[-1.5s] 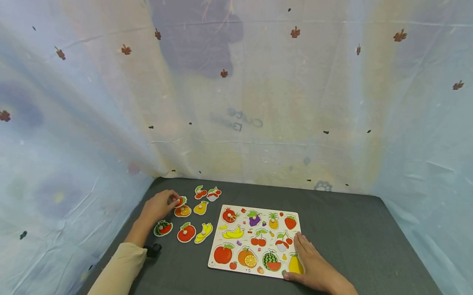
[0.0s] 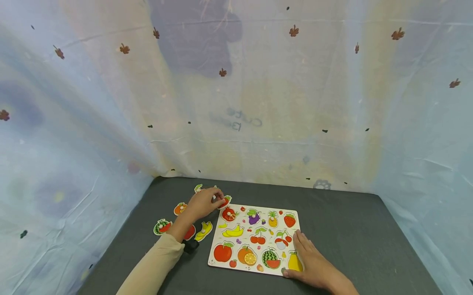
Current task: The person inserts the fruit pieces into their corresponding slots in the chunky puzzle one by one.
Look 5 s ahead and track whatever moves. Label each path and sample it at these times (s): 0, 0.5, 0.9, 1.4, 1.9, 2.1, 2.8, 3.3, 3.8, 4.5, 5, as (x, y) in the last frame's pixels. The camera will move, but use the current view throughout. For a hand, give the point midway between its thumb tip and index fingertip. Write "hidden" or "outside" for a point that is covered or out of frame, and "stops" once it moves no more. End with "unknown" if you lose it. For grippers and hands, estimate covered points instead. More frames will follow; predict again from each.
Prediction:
strawberry puzzle piece: (224, 202) (243, 206) (254, 210) (266, 213) (276, 216) (279, 217) (288, 218) stops
left hand: (221, 203) (240, 207) (251, 210) (264, 213) (274, 215) (277, 216) (284, 218) (287, 219) stops

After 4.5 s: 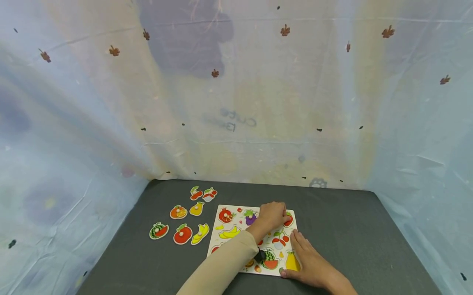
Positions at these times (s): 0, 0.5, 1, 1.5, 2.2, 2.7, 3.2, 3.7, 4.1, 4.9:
left hand: (284, 219) (284, 220) (282, 219) (276, 214) (254, 211) (236, 214) (220, 219) (208, 226) (200, 232) (196, 238)

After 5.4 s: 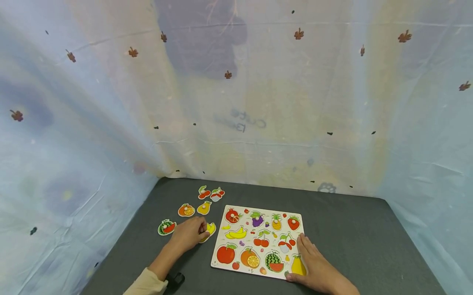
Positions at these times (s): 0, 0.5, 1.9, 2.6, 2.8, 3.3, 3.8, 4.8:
banana puzzle piece: (208, 232) (212, 228) (231, 230) (237, 232) stops
left hand: (203, 236) (205, 232) (225, 232) (231, 235) stops

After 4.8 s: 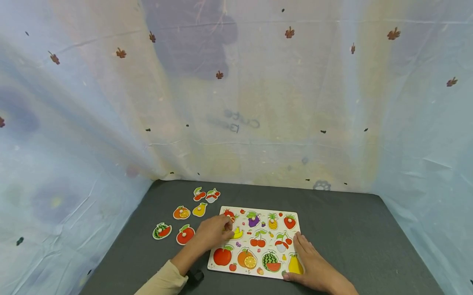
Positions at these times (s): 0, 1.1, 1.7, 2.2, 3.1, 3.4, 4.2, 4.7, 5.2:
cherry puzzle piece: (199, 195) (199, 195) (199, 195) (199, 195) (201, 194) (204, 193) (221, 199) (231, 204) (239, 211)
left hand: (228, 235) (205, 202) (198, 194) (195, 193) (195, 195) (199, 194) (217, 200) (226, 206) (234, 212)

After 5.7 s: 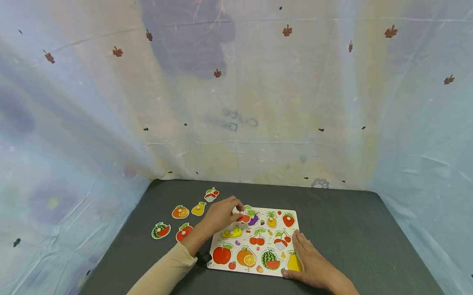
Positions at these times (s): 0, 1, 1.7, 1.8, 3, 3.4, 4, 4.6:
cherry puzzle piece: (245, 216) (255, 232) (257, 237) stops
left hand: (240, 216) (250, 231) (252, 236) (252, 237) (254, 238) (254, 238) (254, 238) (246, 228)

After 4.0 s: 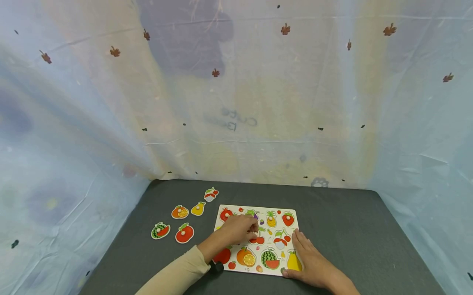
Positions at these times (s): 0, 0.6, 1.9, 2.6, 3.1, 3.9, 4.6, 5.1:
left hand: (254, 237) (246, 227) (222, 204) (213, 194) (210, 192) stops

